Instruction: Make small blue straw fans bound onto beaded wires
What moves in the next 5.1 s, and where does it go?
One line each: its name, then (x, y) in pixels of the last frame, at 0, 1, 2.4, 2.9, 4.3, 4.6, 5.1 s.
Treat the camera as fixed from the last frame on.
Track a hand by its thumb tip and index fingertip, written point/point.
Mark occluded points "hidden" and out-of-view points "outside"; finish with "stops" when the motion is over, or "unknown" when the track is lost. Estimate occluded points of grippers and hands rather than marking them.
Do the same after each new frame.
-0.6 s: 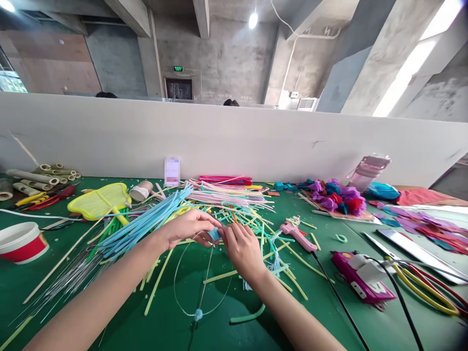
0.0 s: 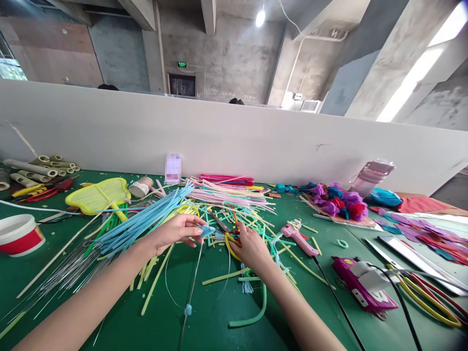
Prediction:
wire hoop fan frame with blue weaving: (197, 267) (183, 246) (197, 237) (197, 238) (182, 194) (182, 204) (184, 200)
scissors with red and yellow handles: (234, 240) (222, 237) (218, 225) (217, 226) (235, 246) stops
left hand: (206, 230)/(208, 226) (184, 212)/(183, 211) (186, 211)/(186, 198) (187, 212)/(186, 201) (193, 174)/(195, 167) (195, 183)/(197, 178) (195, 181)/(199, 177)
right hand: (232, 240)/(235, 229) (217, 248)/(224, 228) (217, 231)/(218, 219) (221, 228)/(220, 224) (217, 179)/(209, 186) (208, 187)/(206, 197) (211, 178)/(209, 192)

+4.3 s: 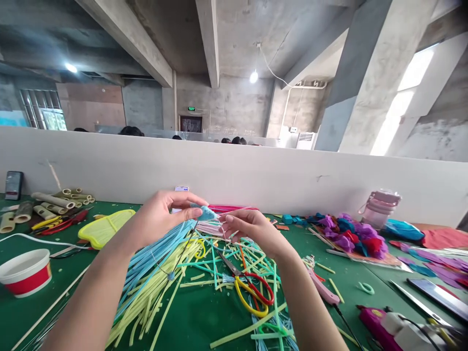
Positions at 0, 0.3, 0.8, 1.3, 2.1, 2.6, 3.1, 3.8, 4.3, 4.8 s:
wire hoop fan frame with blue weaving: (193, 232) (194, 243) (196, 239) (195, 238) (194, 235) (193, 234) (194, 234) (196, 234) (196, 234) (203, 231)
left hand: (203, 213)/(205, 206) (205, 222)/(207, 217) (205, 221)/(209, 216) (205, 217)/(209, 214) (205, 213)/(206, 211) (206, 213)/(205, 209) (206, 213)/(207, 210) (206, 213)/(206, 209) (209, 213)/(208, 208) (209, 209)/(207, 203)
right hand: (225, 218)/(217, 222) (217, 227)/(214, 235) (219, 218)/(218, 230) (215, 218)/(216, 229) (213, 216)/(213, 223) (212, 216)/(211, 221) (215, 214)/(214, 222) (215, 215)/(216, 223) (215, 215)/(216, 222) (222, 209)/(223, 217)

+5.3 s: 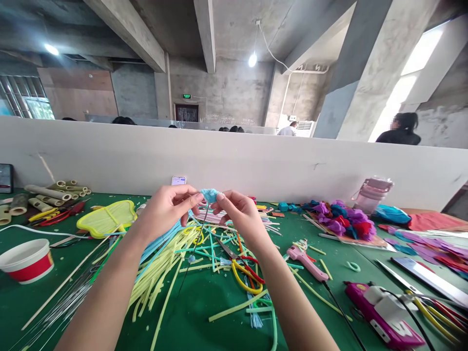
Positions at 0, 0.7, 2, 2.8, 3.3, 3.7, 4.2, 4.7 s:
wire hoop fan frame with blue weaving: (203, 218) (203, 223) (206, 220) (194, 217) (195, 217) (199, 219) (203, 219) (207, 217)
scissors with red and yellow handles: (240, 267) (240, 267) (240, 267) (238, 266) (250, 229) (254, 214) (249, 215) (249, 211)
left hand: (207, 196)/(201, 207) (207, 193)/(209, 192) (213, 195)/(212, 187) (193, 186)/(192, 187) (197, 189)/(194, 191) (198, 189)/(201, 187) (202, 193)/(211, 185) (199, 190)/(208, 181)
right hand: (216, 194)/(212, 203) (221, 193)/(215, 199) (224, 200)/(219, 195) (247, 274)/(237, 255) (242, 241)/(251, 223) (254, 225)/(251, 204) (250, 225)/(245, 200) (254, 220)/(248, 199)

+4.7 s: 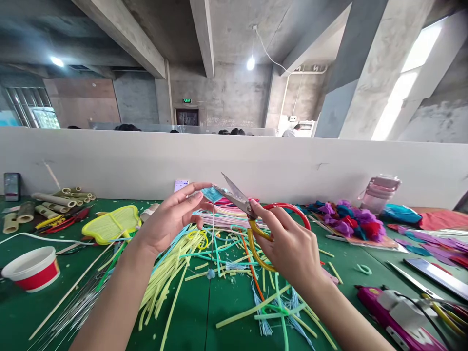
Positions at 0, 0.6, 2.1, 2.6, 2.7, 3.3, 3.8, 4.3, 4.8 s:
wire hoop fan frame with blue weaving: (213, 222) (214, 224) (211, 226) (217, 230) (217, 231) (215, 230) (221, 222) (218, 222) (221, 212)
scissors with red and yellow handles: (256, 215) (253, 215) (259, 285) stops
left hand: (204, 194)/(212, 186) (207, 194)/(212, 190) (212, 206)/(216, 210) (219, 210)/(226, 209) (219, 210)/(226, 207) (219, 209)/(223, 212) (212, 196)/(212, 205) (209, 198)/(208, 207) (202, 195)/(199, 200)
right hand: (260, 224)/(253, 203) (259, 216)/(258, 211) (237, 212)/(234, 218) (240, 218)/(238, 224) (241, 218)/(240, 224) (234, 218)/(238, 223) (235, 200)/(234, 214) (230, 204)/(224, 218) (250, 188)/(233, 205)

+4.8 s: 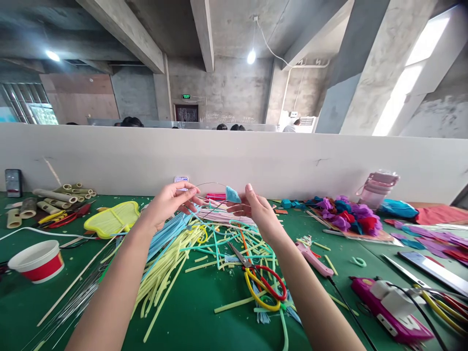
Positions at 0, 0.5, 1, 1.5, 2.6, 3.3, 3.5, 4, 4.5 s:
wire hoop fan frame with blue weaving: (219, 206) (221, 204) (220, 203) (233, 198) (219, 198) (201, 212) (184, 222) (181, 230) (181, 230)
left hand: (200, 190)/(198, 194) (203, 187)/(208, 194) (205, 187)/(211, 197) (237, 227)/(243, 226) (220, 204)/(225, 202) (197, 217)/(192, 227) (182, 229)/(176, 233) (176, 235)/(174, 237) (176, 237)/(173, 240)
right hand: (247, 182)/(231, 200) (233, 192)/(234, 196) (247, 183)/(235, 188) (254, 182)/(234, 183) (245, 185)/(236, 200) (229, 208)/(228, 217) (224, 225)/(223, 228) (217, 250)/(217, 246) (226, 238)/(223, 239)

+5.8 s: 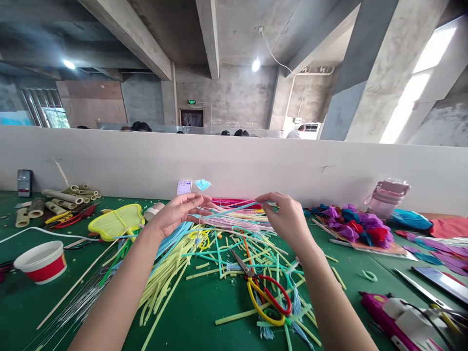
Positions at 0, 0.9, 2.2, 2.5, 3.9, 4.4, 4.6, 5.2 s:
wire hoop fan frame with blue weaving: (201, 208) (203, 204) (206, 215) (208, 214) (211, 210) stops
light blue pipe cleaner: (245, 206) (250, 188) (248, 201) (248, 197) (281, 273) (272, 205) (266, 182) (289, 189)
left hand: (205, 198)/(210, 200) (189, 185)/(200, 184) (192, 193)/(196, 191) (193, 192)/(197, 194) (196, 193)/(202, 196) stops
right hand: (265, 203)/(256, 202) (270, 191)/(271, 189) (265, 191)/(261, 198) (268, 190)/(264, 198) (269, 214)/(229, 209) (281, 182)/(266, 197) (274, 187)/(265, 189) (294, 182)/(273, 191)

